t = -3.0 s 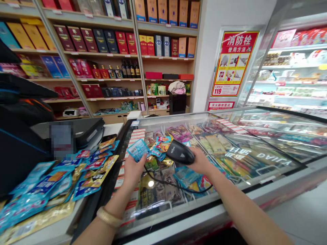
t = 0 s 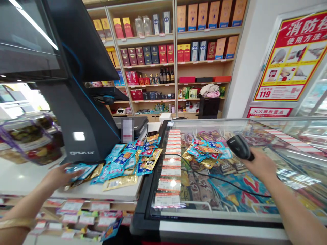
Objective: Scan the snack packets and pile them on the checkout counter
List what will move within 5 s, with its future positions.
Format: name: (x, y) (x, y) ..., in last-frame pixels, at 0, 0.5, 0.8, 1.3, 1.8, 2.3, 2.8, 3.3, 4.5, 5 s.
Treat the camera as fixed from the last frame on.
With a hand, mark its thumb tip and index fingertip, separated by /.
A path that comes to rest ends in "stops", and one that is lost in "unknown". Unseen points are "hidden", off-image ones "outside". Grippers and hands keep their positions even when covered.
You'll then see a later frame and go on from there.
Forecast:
black barcode scanner: (240, 148) (238, 147) (236, 146) (227, 151) (213, 165) (211, 165) (225, 152) (245, 144) (234, 146) (217, 162)
blue snack packet: hidden hidden hidden (177, 146) (183, 149) (182, 148) (184, 153) (201, 142) hidden hidden
blue snack packet: hidden hidden hidden hidden hidden hidden hidden hidden (167, 139) (181, 146)
right hand: (240, 157)/(243, 151) (239, 156)/(241, 150) (238, 155)/(238, 150) (227, 160)/(227, 155) (218, 173)/(217, 170) (218, 175)/(217, 172) (228, 161)/(226, 153) (245, 153)/(248, 147) (235, 155)/(235, 149) (222, 170)/(217, 163)

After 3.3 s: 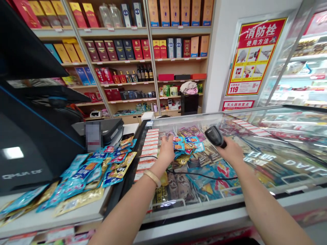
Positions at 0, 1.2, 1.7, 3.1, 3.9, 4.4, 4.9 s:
black barcode scanner: (215, 137) (205, 140) (189, 159) (220, 134) (217, 134) (215, 136) (211, 136)
blue snack packet: hidden (139, 142) (156, 147) (177, 142) stops
gold snack packet: (127, 141) (127, 141) (127, 141) (127, 141) (129, 139) (133, 136) (138, 132)
left hand: (171, 152)/(174, 137) (138, 142)/(131, 135) (156, 149)/(146, 140) (174, 149)/(184, 143) (133, 140)/(129, 137) unknown
right hand: (215, 145)/(218, 140) (206, 149)/(206, 143) (194, 166)/(190, 160) (220, 142)/(223, 137) (218, 143)/(221, 137) (215, 144)/(217, 140) (213, 145)/(213, 139)

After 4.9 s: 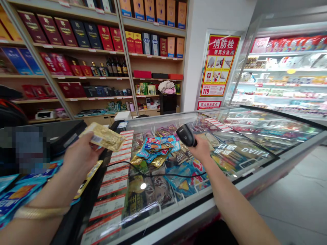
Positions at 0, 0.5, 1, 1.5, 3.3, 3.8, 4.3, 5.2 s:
black barcode scanner: (186, 135) (172, 148) (161, 163) (161, 164) (191, 135) (189, 137) (187, 136) (161, 166)
gold snack packet: (104, 137) (130, 157) (136, 156) (138, 158) (158, 145) stops
blue snack packet: hidden hidden hidden hidden hidden (82, 165) (80, 144) (120, 156)
left hand: (94, 134)/(97, 132) (135, 157)/(133, 149) (142, 159)/(139, 153) (142, 160)/(139, 152) unknown
right hand: (188, 145)/(188, 138) (174, 158)/(173, 152) (169, 170)/(164, 163) (168, 172)/(163, 164) (191, 143)/(193, 138) (190, 145)/(191, 139) (188, 145)/(189, 139) (165, 174)/(163, 170)

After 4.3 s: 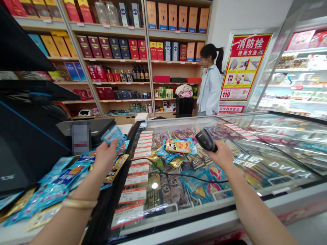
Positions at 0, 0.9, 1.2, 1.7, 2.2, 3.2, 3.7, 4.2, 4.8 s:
black barcode scanner: (206, 140) (179, 166) (176, 170) (176, 169) (201, 143) (214, 136) (212, 138) (208, 138) (185, 157)
blue snack packet: (114, 137) (144, 151) (144, 151) (144, 151) (151, 147) (162, 140) stops
blue snack packet: (123, 145) (123, 145) (123, 145) (123, 145) (123, 145) (123, 145) (126, 143) (135, 145) (150, 147)
left hand: (118, 139)/(121, 140) (147, 154)/(147, 152) stops
right hand: (207, 149)/(208, 143) (183, 174)/(181, 170) (181, 178)/(179, 174) (182, 177)/(181, 175) (201, 152)/(201, 147) (215, 145)/(217, 140) (213, 146)/(215, 141) (209, 147)/(210, 141) (187, 166)/(186, 162)

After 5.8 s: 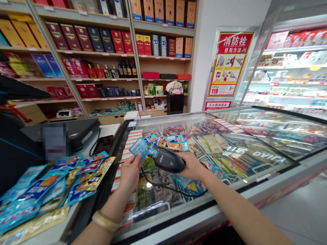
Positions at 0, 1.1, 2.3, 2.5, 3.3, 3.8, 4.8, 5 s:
black barcode scanner: (169, 161) (207, 132) (199, 135) (197, 136) (170, 161) (167, 160) (175, 130) (181, 126)
blue snack packet: (139, 148) (152, 140) (148, 144) stops
blue snack packet: (96, 157) (96, 157) (94, 149) (102, 149) (142, 150) (142, 150) (141, 149) (139, 148)
left hand: (142, 153)/(142, 151) (149, 149)/(155, 140) (96, 157)/(95, 157) unknown
right hand: (173, 170)/(173, 167) (206, 140)/(209, 136) (201, 143)/(203, 139) (198, 144)/(199, 139) (174, 169)/(172, 164) (172, 169)/(168, 162) (179, 141)/(178, 135) (185, 135)/(184, 129)

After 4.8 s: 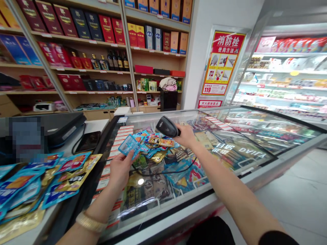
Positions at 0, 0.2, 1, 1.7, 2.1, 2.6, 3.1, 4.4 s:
black barcode scanner: (167, 127) (173, 123) (179, 127) (168, 133) (160, 139) (157, 145) (156, 146) (174, 127)
blue snack packet: (74, 162) (74, 162) (74, 162) (82, 153) (118, 141) (125, 143) (125, 144) (132, 141)
left hand: (135, 150)/(134, 149) (133, 149)/(133, 147) (115, 150)/(113, 141) (88, 149)/(89, 150) (125, 144)/(124, 144) (132, 148)/(131, 147) (132, 148)/(130, 147) (133, 145)/(134, 139)
right hand: (171, 137)/(170, 132) (176, 132)/(176, 126) (179, 135)/(180, 130) (171, 141)/(169, 135) (162, 148)/(161, 143) (162, 152)/(157, 146) (162, 152)/(156, 146) (176, 136)/(175, 130)

